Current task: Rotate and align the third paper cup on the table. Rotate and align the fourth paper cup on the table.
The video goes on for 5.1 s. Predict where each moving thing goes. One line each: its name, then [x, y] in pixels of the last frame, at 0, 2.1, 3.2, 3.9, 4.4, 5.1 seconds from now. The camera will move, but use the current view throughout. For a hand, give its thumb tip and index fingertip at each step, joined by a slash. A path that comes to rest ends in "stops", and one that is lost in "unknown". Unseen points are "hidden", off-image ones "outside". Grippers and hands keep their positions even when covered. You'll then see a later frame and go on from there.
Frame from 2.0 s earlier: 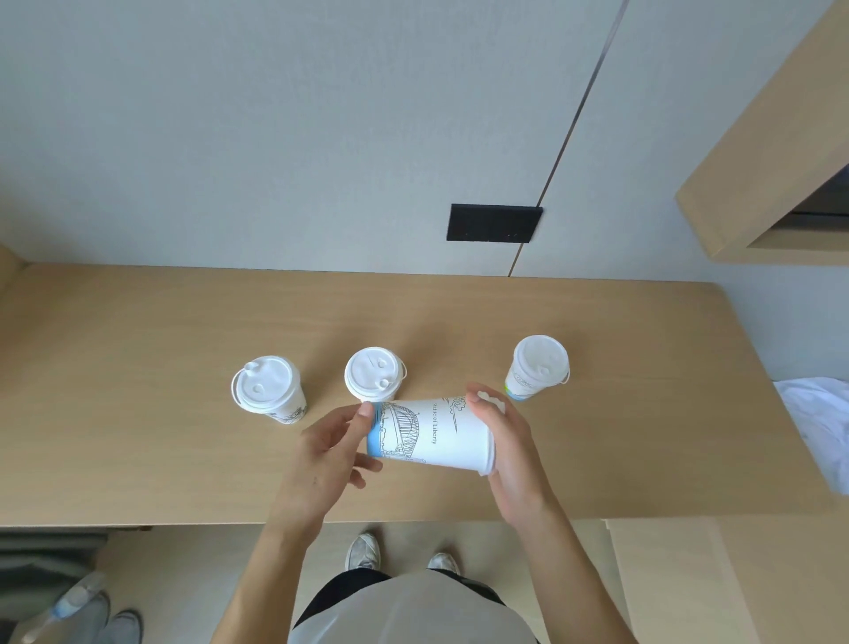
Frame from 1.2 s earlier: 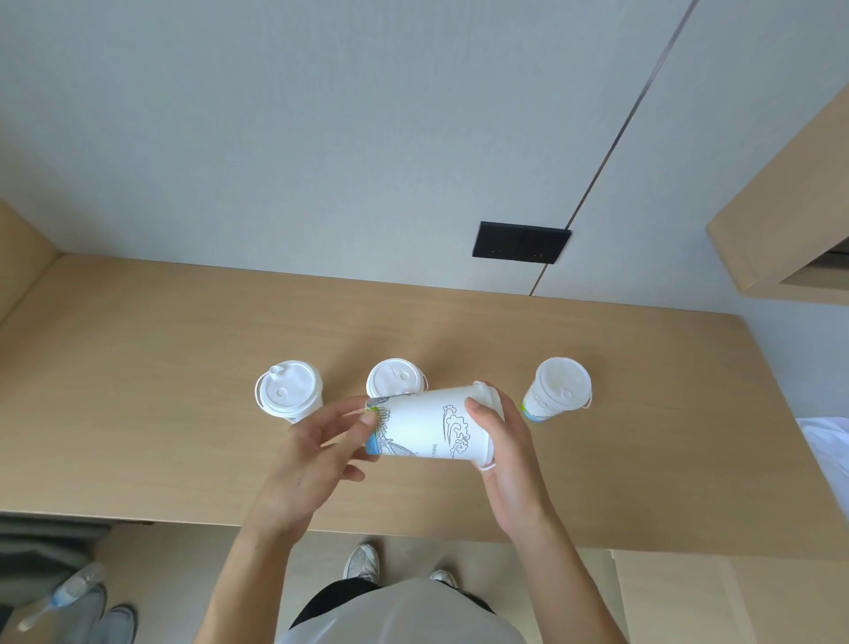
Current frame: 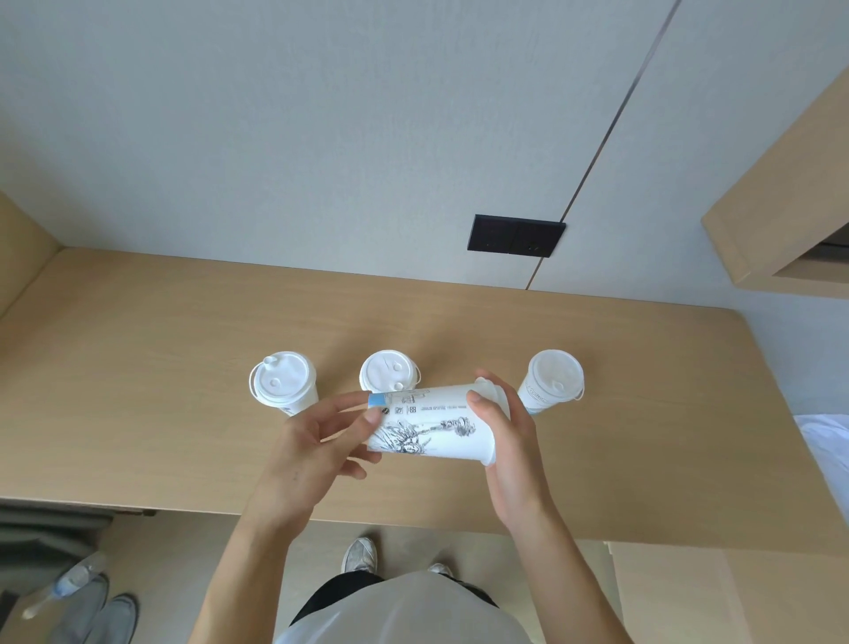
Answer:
white lidded paper cup: [435, 422] [425, 467] [266, 448] [275, 455] stops
white lidded paper cup: [550, 381] [550, 381] [550, 381] [550, 381] [546, 370] [525, 447]
left hand: [378, 411]/[377, 396] [445, 519]/[399, 437] [266, 521]/[224, 444] [526, 463]/[478, 366] [553, 439]/[522, 358] [533, 525]/[495, 441]
right hand: [465, 399]/[467, 371] [433, 454]/[445, 416] [209, 459]/[251, 420] [519, 383]/[563, 345] [532, 377]/[547, 349] [507, 470]/[515, 432]

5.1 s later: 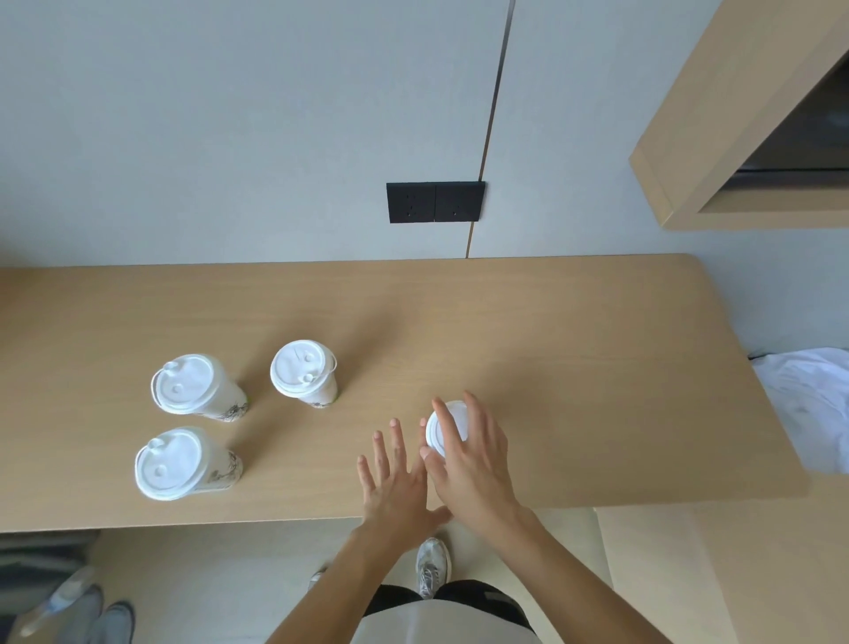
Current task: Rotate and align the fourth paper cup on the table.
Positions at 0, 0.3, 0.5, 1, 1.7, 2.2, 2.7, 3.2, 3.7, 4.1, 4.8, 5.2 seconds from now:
white lidded paper cup: [447, 426] [450, 426] [450, 426] [454, 427] [454, 430] [454, 432] [456, 433] [446, 434] [450, 431] [452, 440] [439, 419] [427, 412]
left hand: [460, 505]/[418, 423] [449, 486]/[413, 425] [446, 467]/[404, 414] [423, 378]/[387, 385] [430, 377]/[406, 361] [472, 358]/[445, 331] [439, 378]/[403, 363] [469, 371]/[435, 337] [427, 376]/[390, 371] [427, 374]/[396, 360] [452, 457]/[390, 388] [464, 472]/[399, 394]
right hand: [427, 452]/[438, 411] [421, 447]/[438, 395] [426, 439]/[440, 389] [470, 364]/[504, 351] [475, 371]/[500, 363] [504, 404]/[526, 412] [472, 366]/[495, 354] [493, 398]/[513, 406] [457, 357]/[491, 343] [454, 365]/[474, 357] [437, 382]/[466, 358] [395, 420]/[420, 360]

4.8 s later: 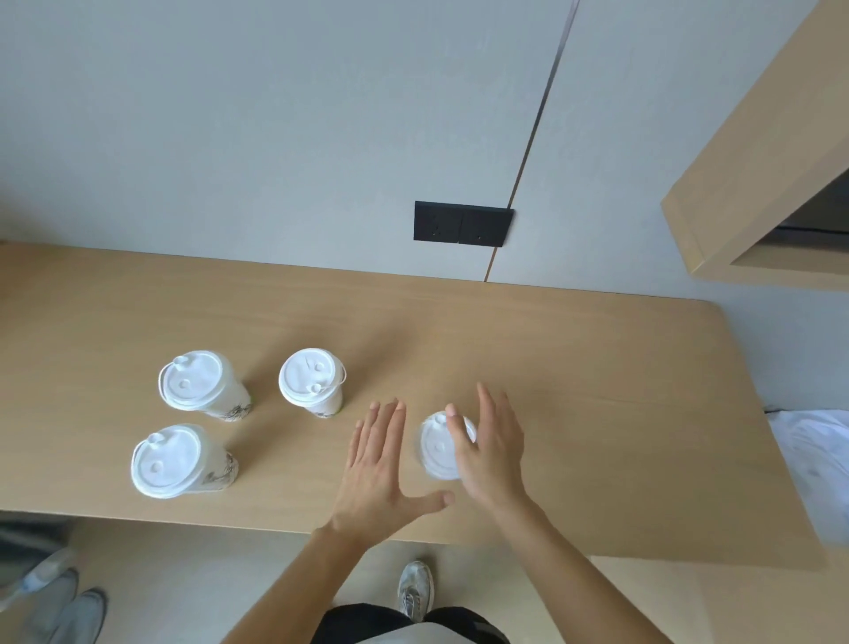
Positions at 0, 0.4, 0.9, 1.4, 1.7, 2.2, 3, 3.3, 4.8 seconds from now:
white lidded paper cup: [444, 445] [432, 436] [444, 431] [451, 464] [442, 462] [424, 460] [410, 455] [411, 461] [421, 466]
left hand: [455, 489]/[398, 407] [464, 503]/[405, 415] [460, 497]/[424, 415] [399, 430]/[410, 435] [388, 441]/[391, 429] [367, 432]/[373, 431] [357, 443]/[359, 424] [358, 459]/[359, 424] [370, 452]/[367, 412]
right hand: [447, 408]/[478, 386] [399, 442]/[431, 383] [420, 423]/[458, 374] [476, 417]/[465, 426] [470, 417]/[459, 421] [455, 422]/[446, 418] [445, 425]/[439, 411] [449, 430]/[442, 411] [462, 427]/[446, 424]

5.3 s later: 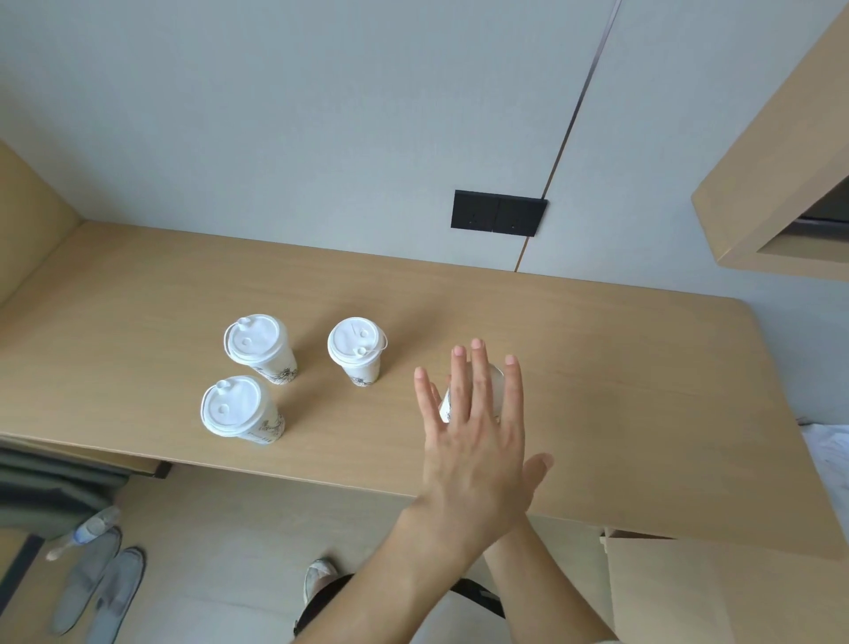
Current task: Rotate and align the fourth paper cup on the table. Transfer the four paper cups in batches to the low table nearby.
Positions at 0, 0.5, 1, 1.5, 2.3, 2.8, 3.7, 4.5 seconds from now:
white lidded paper cup: [241, 409] [241, 409] [241, 409] [241, 409] [241, 409] [247, 403] [521, 506] outside
white lidded paper cup: [435, 411] [412, 410] [323, 408] [323, 398] [340, 408] [348, 408] [608, 604] outside
left hand: [545, 470]/[497, 374] [422, 473]/[372, 383] [352, 478]/[317, 416] [339, 473]/[311, 410] [251, 449]/[217, 409] [273, 421]/[254, 402] [524, 563]/[514, 502] outside

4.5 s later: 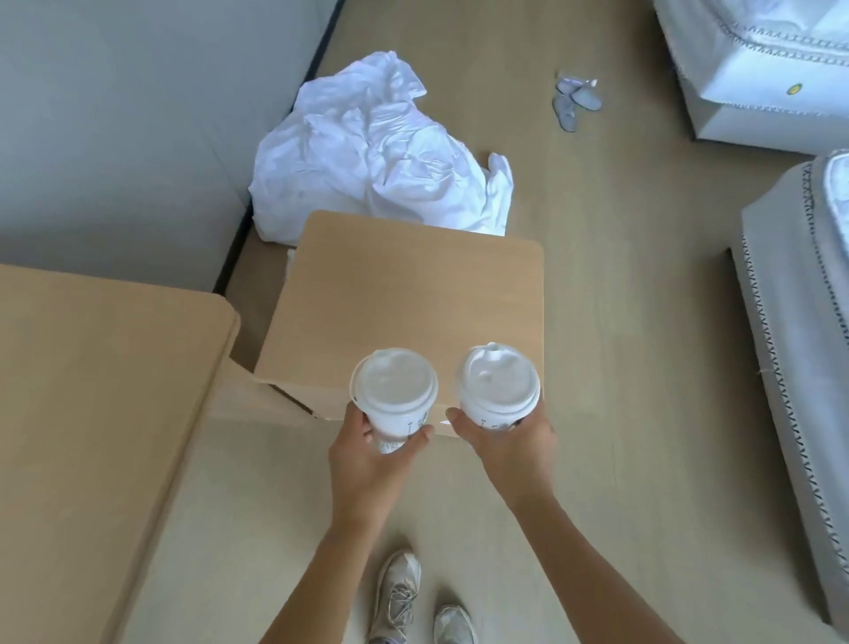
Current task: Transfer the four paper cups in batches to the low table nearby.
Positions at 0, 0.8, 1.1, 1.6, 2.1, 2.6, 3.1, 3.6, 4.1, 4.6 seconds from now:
white lidded paper cup: [394, 394] [456, 332] stops
white lidded paper cup: [497, 388] [527, 346] stops
white lidded paper cup: hidden hidden hidden hidden hidden hidden hidden hidden outside [191, 485]
white lidded paper cup: hidden hidden hidden hidden hidden hidden hidden hidden outside [357, 423]
left hand: [433, 434]/[392, 386] [472, 366]/[449, 338] [460, 409]/[415, 367] [445, 594]/[354, 514] outside unknown
right hand: [451, 418]/[496, 389] [483, 375]/[515, 357] [491, 413]/[554, 377] [488, 575]/[545, 462] outside unknown

